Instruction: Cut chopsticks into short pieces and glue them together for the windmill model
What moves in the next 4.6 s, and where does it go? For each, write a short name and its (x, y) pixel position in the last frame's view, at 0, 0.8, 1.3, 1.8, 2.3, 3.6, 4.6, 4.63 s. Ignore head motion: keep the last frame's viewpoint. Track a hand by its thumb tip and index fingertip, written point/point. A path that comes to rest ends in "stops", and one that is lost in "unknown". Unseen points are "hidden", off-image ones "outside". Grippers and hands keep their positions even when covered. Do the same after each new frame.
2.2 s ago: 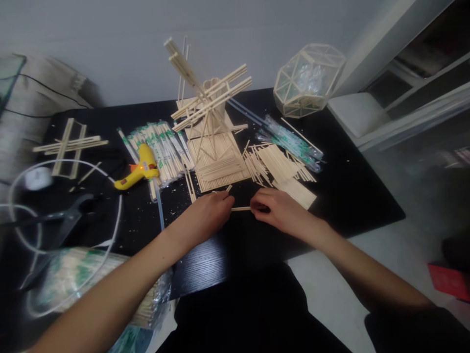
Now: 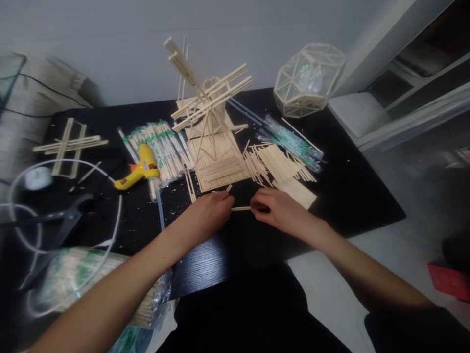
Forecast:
yellow hot glue gun: (144, 167) (144, 167) (144, 167) (144, 167) (148, 165) (178, 200) stops
short chopstick piece: (228, 189) (228, 189) (228, 189) (228, 189) (216, 209) (221, 203) stops
left hand: (229, 207)/(227, 213) (228, 206)/(227, 212) (233, 212)/(227, 214) (158, 171)/(158, 169) (144, 177)/(137, 165) (179, 207)/(165, 218) (182, 207)/(171, 214) (183, 207)/(171, 215)
right hand: (254, 209)/(254, 213) (255, 210)/(254, 213) (254, 196)/(245, 195) (248, 202)/(240, 207) (224, 201)/(220, 203) (232, 198)/(231, 200) stops

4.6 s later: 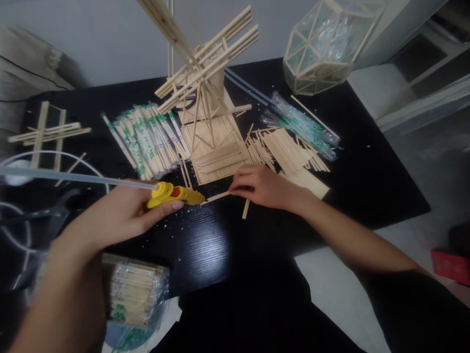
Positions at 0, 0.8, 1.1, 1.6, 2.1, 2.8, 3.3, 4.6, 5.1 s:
yellow hot glue gun: (173, 194) (182, 192) (187, 192) (196, 191) (194, 192) (173, 194) (172, 194) (120, 156) (134, 162)
left hand: (176, 204)/(165, 212) (186, 203)/(171, 211) (191, 203)/(179, 209) (201, 201)/(191, 204) (199, 202)/(189, 206) (177, 205)/(162, 214) (177, 205)/(157, 215) (134, 170)/(123, 173) (137, 176)/(125, 164)

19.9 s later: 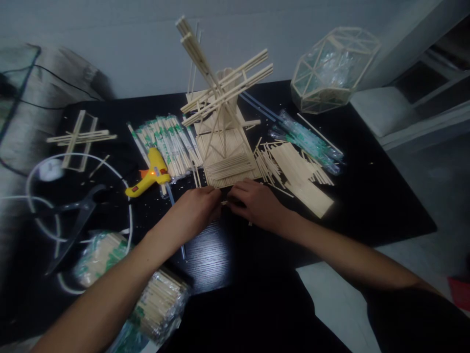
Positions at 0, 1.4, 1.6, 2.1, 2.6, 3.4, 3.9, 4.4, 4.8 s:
short chopstick piece: (250, 224) (250, 224) (250, 224) (250, 224) (250, 224) (250, 224) (250, 224) (255, 206) (250, 210)
short chopstick piece: (224, 202) (223, 203) (224, 203) (228, 204) (227, 206) (226, 207) (232, 203) (234, 209) (235, 210)
left hand: (218, 204)/(216, 209) (219, 205)/(216, 207) (219, 205)/(216, 207) (221, 211)/(216, 211) (219, 210)/(217, 211) (219, 209)/(217, 213) (224, 213)/(217, 216) (221, 228)/(224, 227) (224, 229)/(230, 219)
right hand: (229, 204)/(231, 203) (228, 204)/(231, 204) (228, 205)/(230, 203) (234, 206)/(231, 201) (233, 204)/(233, 206) (231, 206)/(231, 206) (236, 203)/(233, 197) (250, 227)/(252, 183) (250, 238)/(240, 193)

